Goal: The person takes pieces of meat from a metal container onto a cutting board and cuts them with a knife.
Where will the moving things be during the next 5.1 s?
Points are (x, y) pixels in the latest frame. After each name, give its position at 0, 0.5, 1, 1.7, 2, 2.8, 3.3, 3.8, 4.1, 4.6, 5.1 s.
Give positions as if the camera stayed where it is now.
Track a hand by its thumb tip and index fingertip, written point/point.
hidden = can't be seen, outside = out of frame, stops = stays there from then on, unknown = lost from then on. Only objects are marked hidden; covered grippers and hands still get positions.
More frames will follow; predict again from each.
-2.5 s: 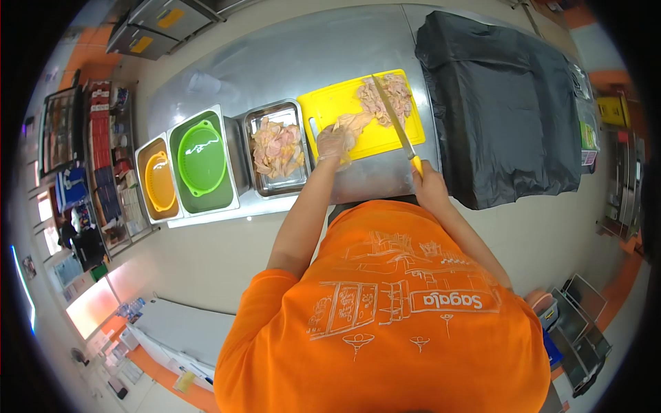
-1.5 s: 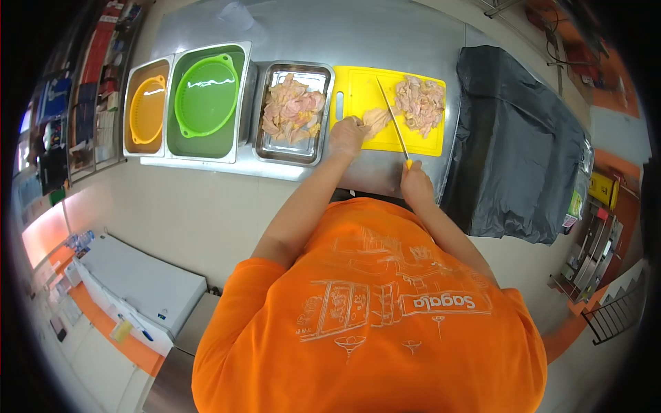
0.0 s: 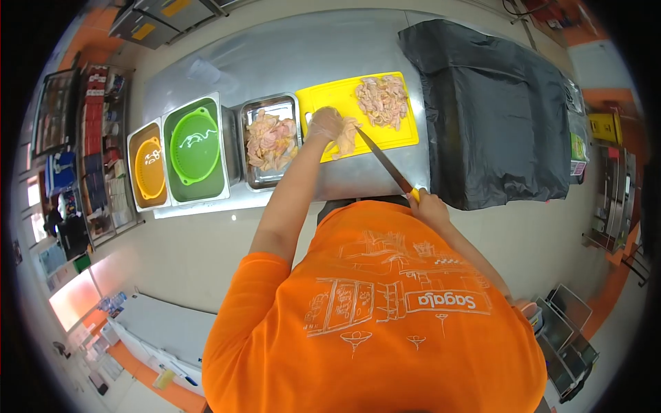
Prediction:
yellow-handled knife: (390, 168) (395, 173) (392, 158) (393, 155) (360, 130) (351, 131) (351, 130) (350, 130) (329, 113) (384, 160) (383, 170)
flat pale piece of raw chicken: (346, 135) (342, 125) (340, 123) (341, 116) (339, 122) (335, 122) (335, 121) (337, 123) stops
left hand: (341, 118)/(337, 120) (327, 97)/(322, 97) (321, 103)/(315, 100) (350, 137)/(338, 124) (340, 135)/(328, 120) (344, 142)/(316, 119) (342, 145)/(319, 123) (342, 145)/(319, 125) (342, 147)/(319, 126) (343, 143)/(321, 126) (339, 112)/(332, 105)
right hand: (410, 195)/(422, 197) (414, 202)/(425, 202) (412, 189)/(425, 189) (415, 190)/(429, 191) (387, 161)/(396, 159) (377, 159)/(388, 156) (377, 159)/(391, 156) (373, 160)/(387, 158) (353, 141)/(367, 137) (411, 192)/(423, 189) (410, 200)/(421, 195)

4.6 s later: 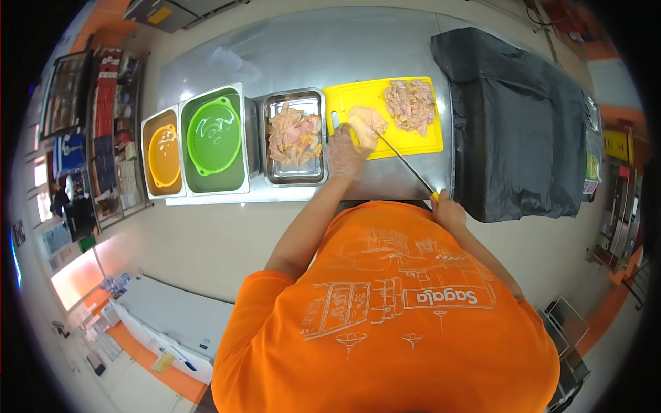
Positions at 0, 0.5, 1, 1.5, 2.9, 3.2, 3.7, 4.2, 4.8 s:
yellow-handled knife: (407, 165) (407, 176) (395, 165) (389, 167) (398, 135) (391, 127) (399, 142) (407, 127) (395, 130)
flat pale piece of raw chicken: (367, 124) (368, 125) (371, 123) (396, 92) (370, 119) (367, 120) (368, 119) (371, 126) (370, 118)
left hand: (369, 145)/(349, 126) (367, 113)/(359, 105) (379, 89)/(373, 90) (406, 87)/(401, 87) (358, 118)/(355, 119) (358, 119)/(355, 120) (357, 118)/(355, 120) (384, 107)/(380, 109) (362, 120)/(357, 121)
right hand: (432, 199)/(443, 197) (430, 208)/(442, 203) (417, 196)/(427, 192) (414, 197)/(422, 191) (410, 177)/(419, 176) (404, 166)/(414, 165) (410, 180)/(421, 178) (413, 171)/(421, 173) (405, 171)/(413, 173)

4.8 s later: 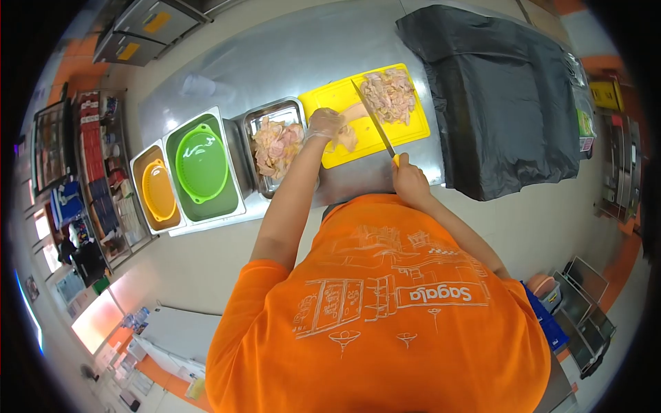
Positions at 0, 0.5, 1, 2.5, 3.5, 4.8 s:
yellow-handled knife: (377, 125) (361, 121) (371, 132) (359, 119) (368, 137) (372, 133)
flat pale piece of raw chicken: (351, 116) (349, 117) (348, 118) (347, 123) (346, 140) (350, 125)
left hand: (343, 120)/(339, 121) (341, 120)/(336, 121) (339, 122)/(335, 122) (353, 111)/(336, 121) (343, 137)/(335, 138) (349, 132)/(339, 133)
right hand: (394, 164)/(403, 164) (380, 161)/(391, 159) (393, 168)/(401, 168) (383, 155)/(391, 153) (397, 168)/(405, 166) (397, 169)/(406, 167)

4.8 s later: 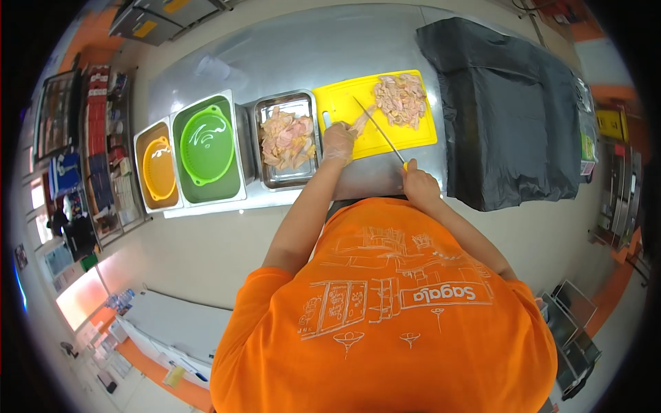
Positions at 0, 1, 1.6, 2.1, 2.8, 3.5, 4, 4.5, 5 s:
yellow-handled knife: (382, 133) (404, 127) (377, 139) (372, 130) (390, 133) (372, 138) (375, 137) (396, 126) (399, 129)
flat pale piece of raw chicken: (360, 124) (369, 122) (362, 128) (360, 128) (366, 127) (358, 132) (354, 137) hidden hidden
left hand: (359, 130)/(348, 130) (365, 116)/(361, 116) (358, 135)/(350, 134) (357, 136)/(350, 138) (371, 126)/(357, 124) (352, 132)/(346, 134) (357, 137)/(345, 138) (366, 115)/(360, 116) (298, 163)/(292, 168)
right hand: (403, 171)/(412, 170) (416, 170)/(425, 171) (399, 177)/(410, 175) (394, 164)/(404, 163) (406, 172)/(414, 172) (395, 173)/(406, 172) (401, 169)/(410, 166) (414, 169)/(422, 165) (417, 166)/(427, 163)

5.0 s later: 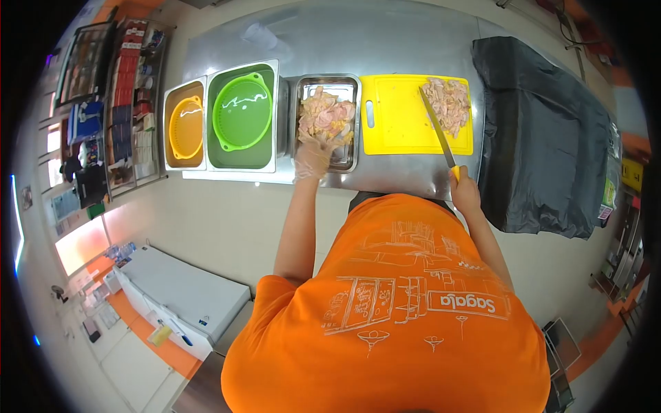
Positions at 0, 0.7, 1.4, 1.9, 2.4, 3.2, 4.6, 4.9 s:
yellow-handled knife: (440, 133) (437, 137) (435, 135) (438, 139) (440, 137) (437, 139) (453, 130) (461, 136)
ragged pink piece of raw chicken: hidden hidden hidden hidden hidden (315, 138) (406, 104) (407, 117)
left hand: (334, 147)/(326, 150) (324, 139)/(319, 141) (324, 139)/(321, 141) (330, 125)/(310, 125) (301, 114)/(299, 114) (320, 145)/(314, 149) (406, 99)/(412, 100) (405, 148)/(403, 138)
right hand: (451, 173)/(460, 172) (444, 177)/(453, 178) (442, 176)/(450, 177) (445, 178)/(453, 180) (448, 177)/(455, 177) (446, 177)/(453, 177) (459, 172)/(465, 173) (464, 177)/(470, 180)

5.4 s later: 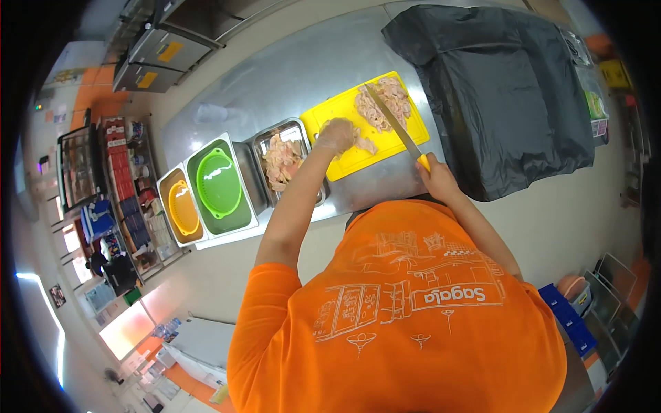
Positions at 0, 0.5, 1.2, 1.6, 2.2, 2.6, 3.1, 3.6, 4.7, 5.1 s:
yellow-handled knife: (398, 127) (408, 118) (376, 143) (362, 126) (373, 152) (344, 128) (383, 137) (378, 147) (380, 136) (383, 135)
ragged pink piece of raw chicken: (358, 138) (362, 134) (354, 143) (355, 145) (356, 146) (350, 149) (357, 142) (356, 146) (354, 151) (360, 141)
left hand: (355, 137)/(348, 135) (363, 117)/(358, 119) (355, 153)/(344, 152) (358, 160)/(349, 149) (359, 162)/(353, 151) (357, 163)/(349, 141) (355, 133)/(355, 131) (351, 144)/(346, 149) (350, 148)/(346, 146) (360, 138)/(355, 143)
right hand: (419, 166)/(427, 164) (426, 159)/(434, 160) (400, 174)/(411, 172) (390, 156)/(400, 152) (399, 184)/(410, 180) (367, 152)/(378, 149) (407, 173)/(418, 171) (402, 179)/(413, 177) (401, 169)/(413, 167) (406, 172)/(417, 169)

